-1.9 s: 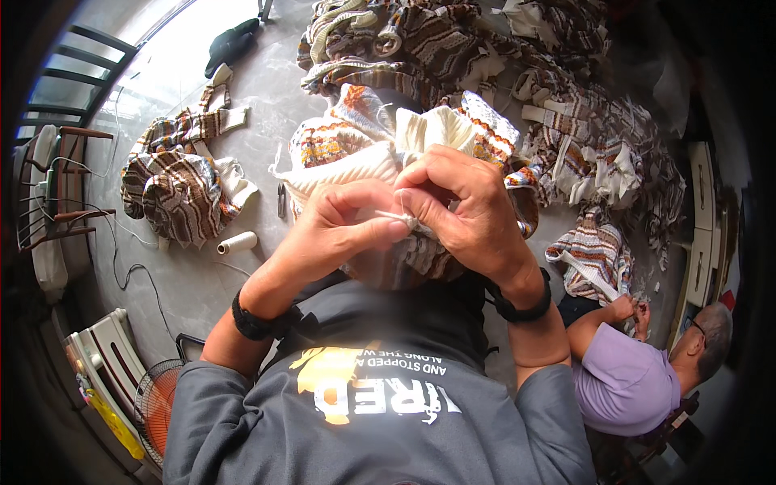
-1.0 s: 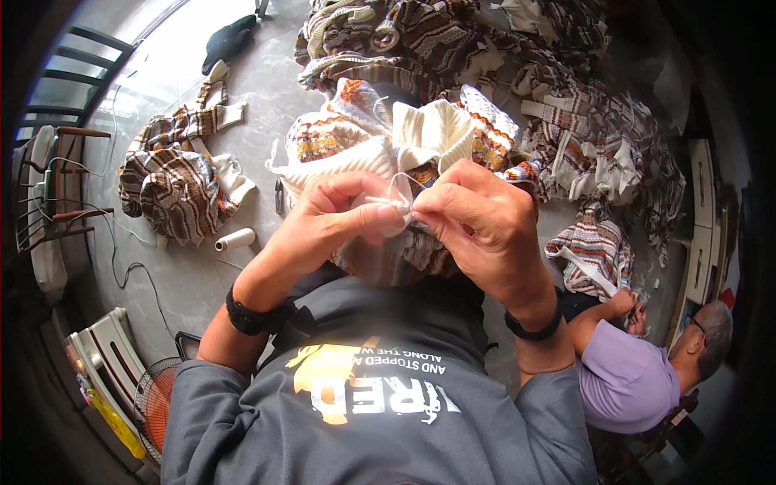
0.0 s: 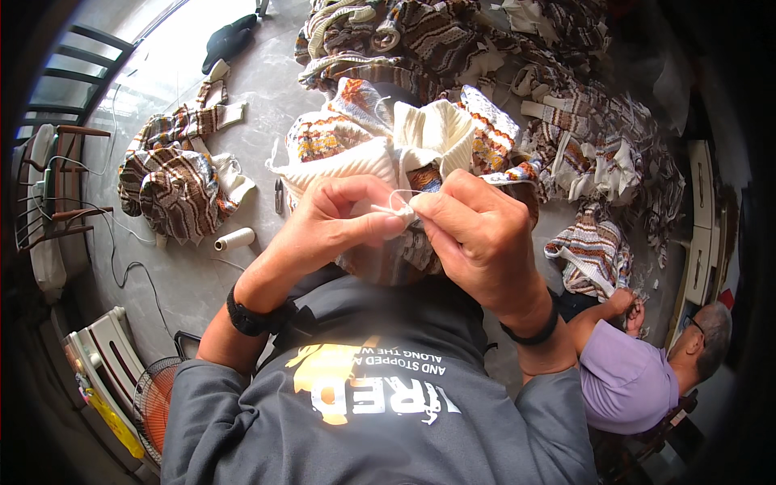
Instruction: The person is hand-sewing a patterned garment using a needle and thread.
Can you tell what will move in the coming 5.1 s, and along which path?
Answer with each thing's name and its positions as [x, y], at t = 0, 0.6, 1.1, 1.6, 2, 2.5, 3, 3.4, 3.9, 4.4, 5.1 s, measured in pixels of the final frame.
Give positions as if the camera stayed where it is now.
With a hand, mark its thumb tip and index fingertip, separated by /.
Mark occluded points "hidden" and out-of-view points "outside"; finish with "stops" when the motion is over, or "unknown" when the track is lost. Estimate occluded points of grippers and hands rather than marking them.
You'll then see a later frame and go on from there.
patterned knit sweater with cream ribbing: [400, 164] [401, 166] [401, 161] [400, 166] [398, 166] [363, 157] [408, 172] [420, 176] [416, 178] stops
sewing needle with white thread: [409, 201] [431, 198] [390, 212] [430, 199] [406, 201] [370, 183] [458, 242] [479, 254] [457, 224] [419, 218] [418, 217]
left hand: [396, 221]/[400, 215] [390, 227]/[396, 217] [390, 234]/[395, 225] [389, 232]/[391, 228] [389, 237]/[391, 234] [388, 243]/[385, 239] [403, 247]/[407, 238] [405, 244]/[403, 235] [403, 236]/[401, 225] stops
right hand: [431, 209]/[422, 201] [449, 204]/[448, 199] [405, 208]/[401, 207] [441, 198]/[439, 187] [409, 197]/[414, 192] [375, 173]/[386, 173] [463, 245]/[478, 243] [488, 260]/[497, 259] [475, 217]/[484, 196] [434, 223]/[431, 214] [435, 226]/[428, 214]

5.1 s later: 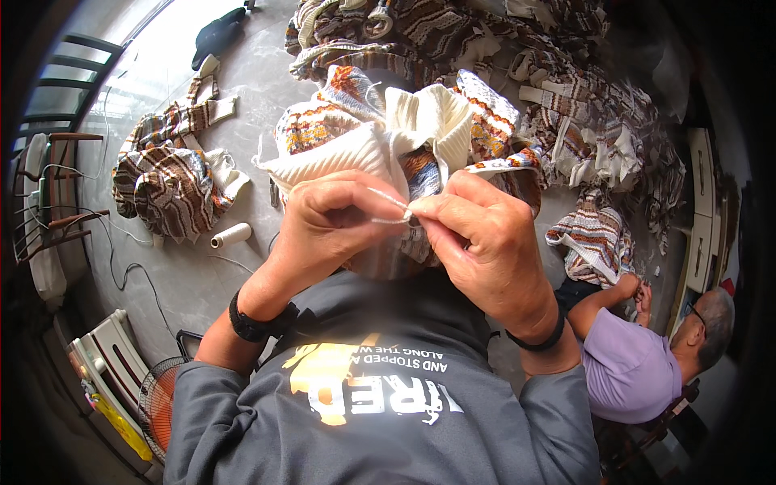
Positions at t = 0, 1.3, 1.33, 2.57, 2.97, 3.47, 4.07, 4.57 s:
sewing needle with white thread: [410, 209] [408, 212] [409, 212] [404, 204] [412, 189] [399, 190] [387, 192] [386, 180]
left hand: [393, 231]/[394, 218] [393, 233]/[392, 220] [393, 233]/[392, 220] [390, 227]/[392, 218] [388, 233]/[392, 220] [372, 204]/[378, 195] [367, 196]/[372, 195] [364, 204]/[370, 202]
right hand: [429, 217]/[420, 205] [427, 216]/[423, 210] [427, 216]/[423, 210] [422, 210]/[417, 202] [431, 149]/[429, 159] unknown

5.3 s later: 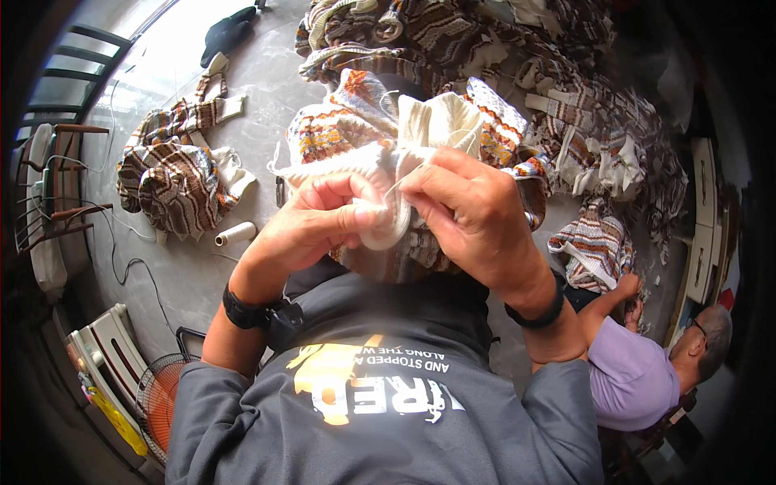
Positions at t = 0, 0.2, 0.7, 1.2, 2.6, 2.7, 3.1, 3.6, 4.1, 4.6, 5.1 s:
sewing needle with white thread: [398, 186] [401, 200] [403, 202] [404, 205] [548, 297] [558, 304] [409, 212] stops
left hand: [371, 212]/[376, 205] [377, 209]/[385, 205] [384, 211]/[390, 204] [389, 213]/[394, 207] [395, 234]/[401, 223] [398, 234]/[403, 224] [394, 232]/[399, 221] stops
right hand: [416, 195]/[409, 189] [418, 203]/[414, 198] [422, 212]/[413, 204] [424, 213]/[416, 205] unknown

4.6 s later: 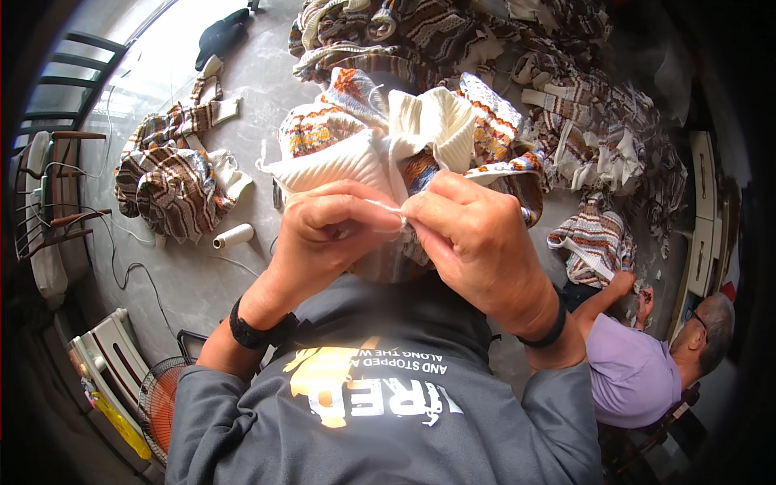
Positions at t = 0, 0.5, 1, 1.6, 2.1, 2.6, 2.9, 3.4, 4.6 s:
patterned knit sweater with cream ribbing: [403, 166] [402, 167] [402, 166] [403, 167] [403, 166] [403, 166] [403, 166] [402, 167] [388, 154]
sewing needle with white thread: [403, 211] [403, 209] [406, 212] [407, 213] [407, 213] [407, 215] [404, 213] [405, 213] [378, 215]
right hand: [423, 216]/[415, 210] [423, 211]/[419, 205] [428, 218]/[421, 210] [428, 217]/[422, 209] [428, 219]/[422, 211] [426, 220]/[423, 213] [426, 219]/[420, 212] [420, 216]/[424, 218] [388, 216]/[395, 205]

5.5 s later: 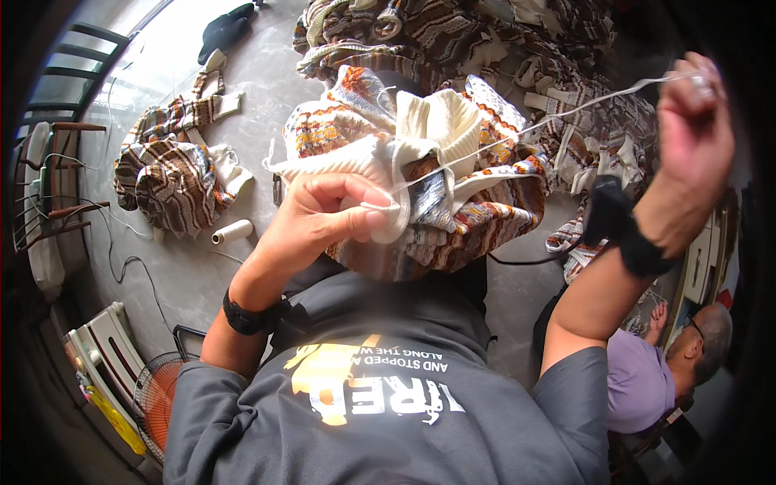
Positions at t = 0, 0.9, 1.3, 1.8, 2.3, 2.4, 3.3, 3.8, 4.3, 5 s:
patterned knit sweater with cream ribbing: [409, 170] [403, 164] [404, 164] [403, 165] [402, 165] [402, 165] [402, 166] [400, 150] [399, 152] [405, 159]
left hand: [376, 219]/[384, 208] [380, 215]/[389, 206] [379, 216]/[388, 207] [382, 218]/[390, 209] [384, 221]/[390, 210] [383, 218]/[388, 208] [392, 231]/[392, 220] [386, 224]/[398, 222] [385, 226]/[382, 218] [368, 206]/[371, 196]

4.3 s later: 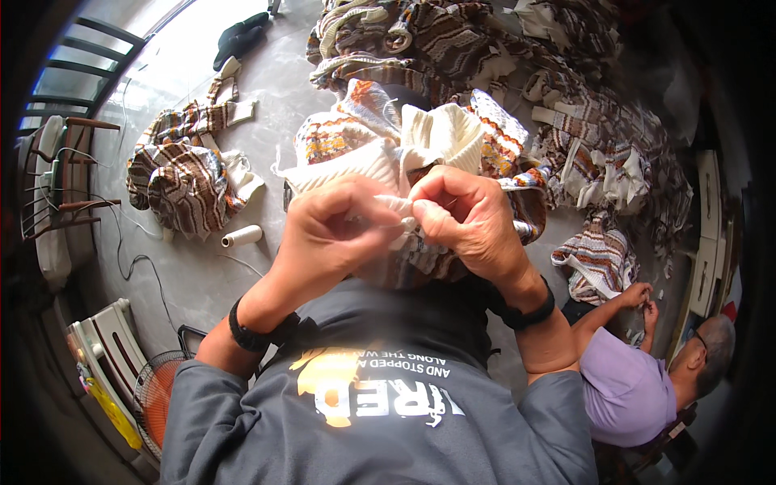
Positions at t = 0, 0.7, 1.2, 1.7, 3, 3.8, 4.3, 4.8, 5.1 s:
sewing needle with white thread: [411, 201] [403, 210] [400, 209] hidden [397, 210] stops
left hand: [391, 234]/[388, 226] [375, 215]/[379, 205] [371, 216]/[375, 203] unknown

